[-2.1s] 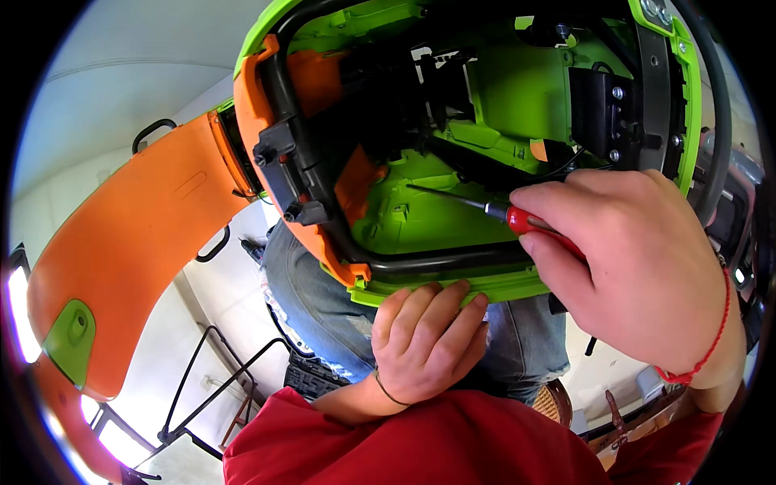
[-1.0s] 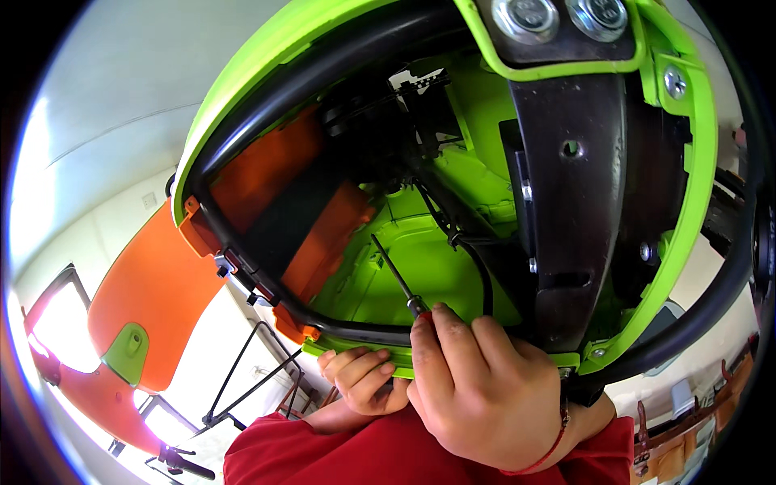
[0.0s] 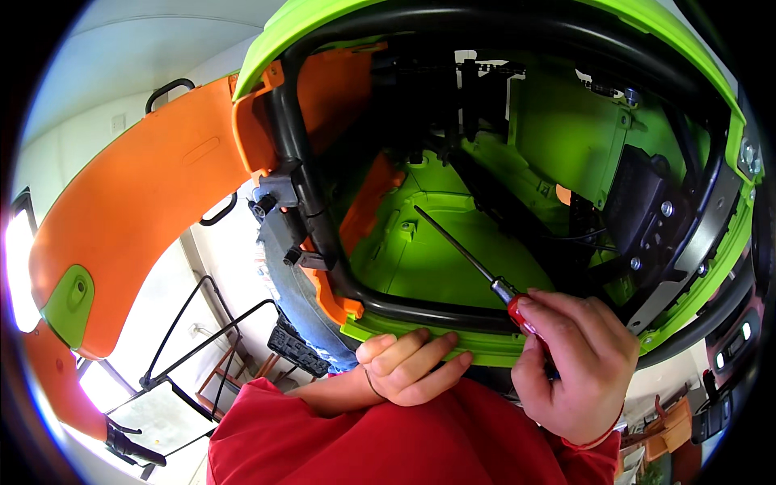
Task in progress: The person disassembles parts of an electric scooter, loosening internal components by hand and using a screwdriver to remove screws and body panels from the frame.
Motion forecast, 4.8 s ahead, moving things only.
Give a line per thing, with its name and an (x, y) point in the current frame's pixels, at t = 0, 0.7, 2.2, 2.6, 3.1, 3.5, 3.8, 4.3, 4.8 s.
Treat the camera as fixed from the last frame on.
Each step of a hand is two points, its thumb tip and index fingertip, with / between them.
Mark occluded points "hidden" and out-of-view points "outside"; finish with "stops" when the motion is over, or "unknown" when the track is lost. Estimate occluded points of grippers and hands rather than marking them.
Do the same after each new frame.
red-handled screwdriver: (498, 285) (500, 288) (469, 264) (469, 266) stops
left hand: (453, 360)/(456, 359) (452, 360)/(452, 355) (260, 284)/(285, 234) (247, 278)/(275, 227) (245, 265)/(272, 216) (223, 244)/(244, 201) (179, 159)/(228, 128) (220, 181)/(239, 178) (233, 153)/(258, 148)
right hand: (542, 337)/(532, 302) (536, 342)/(531, 306) (499, 314)/(502, 280) (497, 316)/(500, 282) (499, 318)/(500, 284) (496, 318)/(497, 283) (499, 322)/(501, 288) stops

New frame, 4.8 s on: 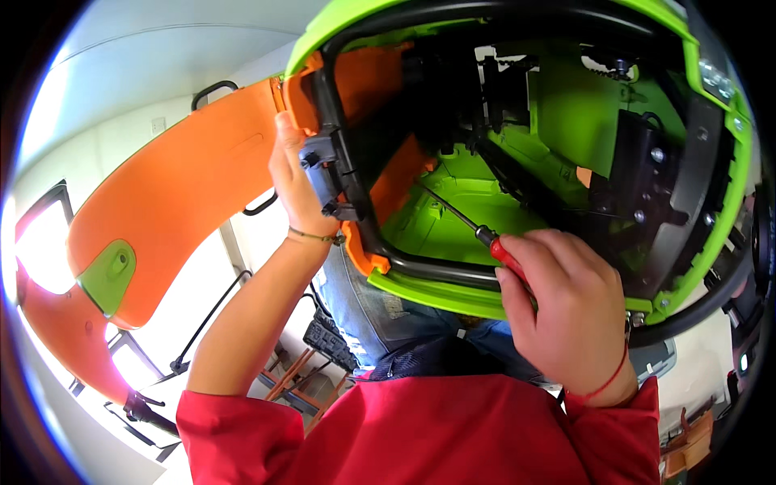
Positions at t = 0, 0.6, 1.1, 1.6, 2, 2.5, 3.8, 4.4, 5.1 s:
red-handled screwdriver: (483, 233) (476, 235) (488, 215) (463, 88) (452, 103) (445, 97) (457, 100) (525, 250) (248, 140)
left hand: (276, 138)/(298, 135) (279, 114)/(317, 116) (279, 110)/(319, 113) (294, 113)/(327, 97) (293, 115)/(329, 100) (296, 110)/(331, 88) (304, 99)/(326, 70) (311, 95)/(332, 67) (378, 76)/(327, 41)
right hand: (514, 277)/(516, 252) (511, 262)/(514, 253) (530, 249)/(537, 226) (488, 110)/(499, 104) (460, 110)/(464, 111) (449, 112)/(457, 101) (453, 133)/(462, 124) (520, 328)/(554, 259) (285, 342)/(320, 60)

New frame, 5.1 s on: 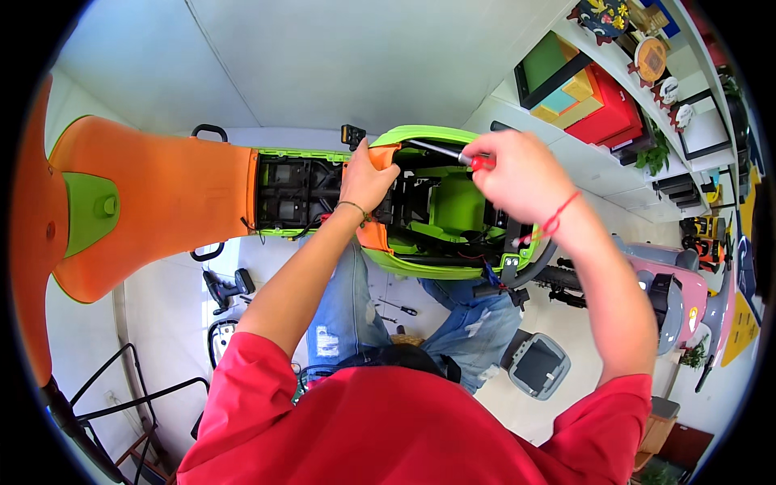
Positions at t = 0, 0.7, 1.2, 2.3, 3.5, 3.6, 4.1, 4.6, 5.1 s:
red-handled screwdriver: (462, 158) (433, 162) (436, 109) (417, 120) (425, 125) (418, 125) (438, 135) (582, 235) (473, 277)
left hand: (394, 167)/(361, 140) (388, 165)/(359, 144) (391, 166)/(361, 145) (381, 163)/(356, 147) (384, 162)/(359, 146) (384, 163)/(357, 146) (401, 175)/(368, 151) (404, 193)/(371, 149) (403, 199)/(378, 167)
right hand: (484, 167)/(471, 155) (455, 181)/(447, 167) (459, 108)/(452, 101) (418, 87)/(410, 103) (424, 103)/(416, 113) (424, 102)/(416, 111) (455, 139)/(468, 139) (616, 257)/(608, 245) (464, 282)/(469, 267)

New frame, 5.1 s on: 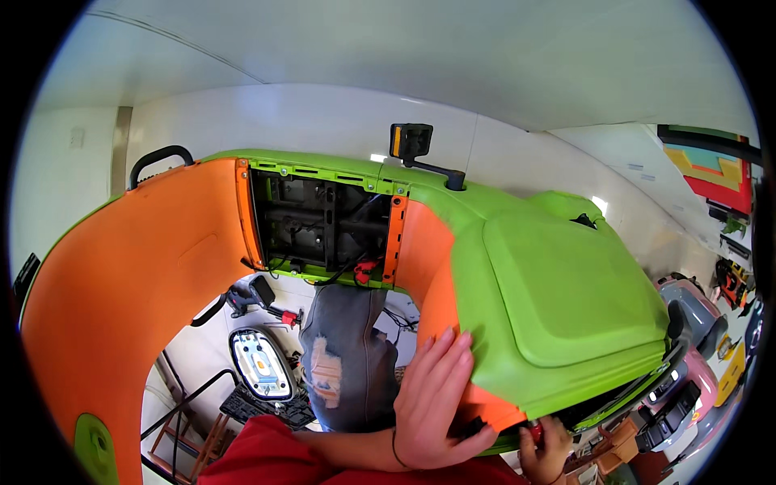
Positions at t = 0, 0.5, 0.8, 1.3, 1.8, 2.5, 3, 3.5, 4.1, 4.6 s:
red-handled screwdriver: (535, 430) hidden hidden hidden hidden (507, 409) (510, 410) (517, 401) (526, 383) (526, 384)
left hand: (493, 415)/(467, 349) (465, 413)/(427, 372) (477, 416)/(453, 373) (488, 445)/(481, 379) (532, 368)/(535, 290) (530, 320)/(503, 244) (535, 332)/(507, 263) (467, 336)/(487, 271) (504, 327)/(514, 293) (505, 330)/(508, 313)
right hand: (524, 430)/(536, 416) (507, 423)/(524, 409) (509, 423)/(525, 409) (510, 426)/(525, 414) (506, 427)/(520, 416) (518, 414)/(529, 403) (508, 415)/(520, 402) (506, 418)/(522, 397) (511, 405)/(530, 389) (510, 405)/(527, 393)

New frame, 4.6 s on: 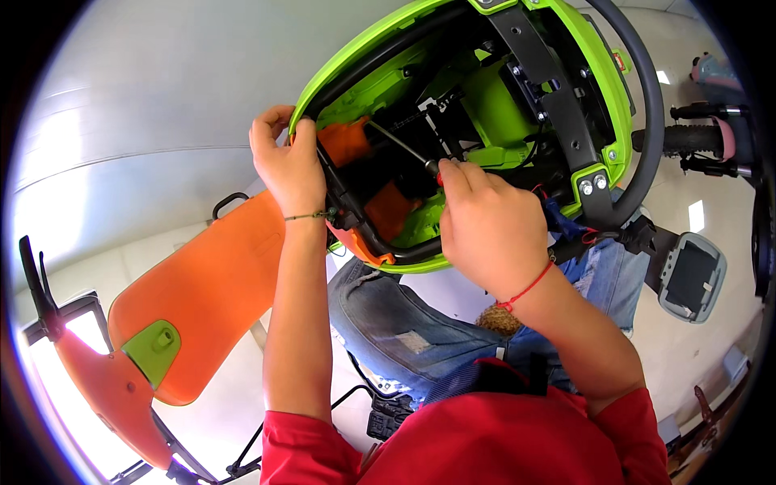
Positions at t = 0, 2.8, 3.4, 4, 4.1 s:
red-handled screwdriver: (429, 164) (509, 342) (480, 352) (488, 325) (488, 324)
left hand: (303, 121)/(296, 113) outside (492, 358)/(506, 352) (503, 333)/(516, 336) (502, 333)/(515, 333)
right hand: (457, 207)/(454, 178) (528, 360)/(527, 341) (504, 377)/(493, 357) (500, 360)/(497, 343) (499, 359)/(498, 342)

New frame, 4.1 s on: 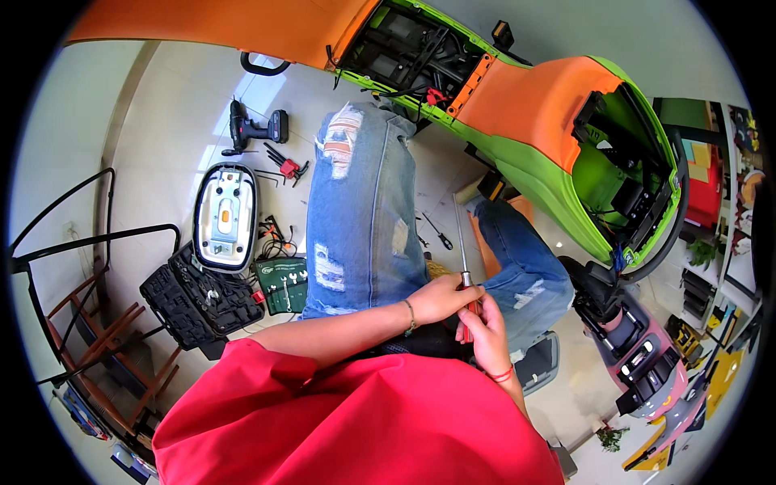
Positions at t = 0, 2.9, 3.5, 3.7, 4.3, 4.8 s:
red-handled screwdriver: (466, 274) (480, 285) (526, 310) (552, 326) (673, 320) (651, 226)
right hand: (462, 310)/(462, 295) (475, 303)/(464, 292) (523, 353)/(534, 318) (557, 378)/(569, 341) (700, 360)/(692, 348) (690, 241)/(684, 240)

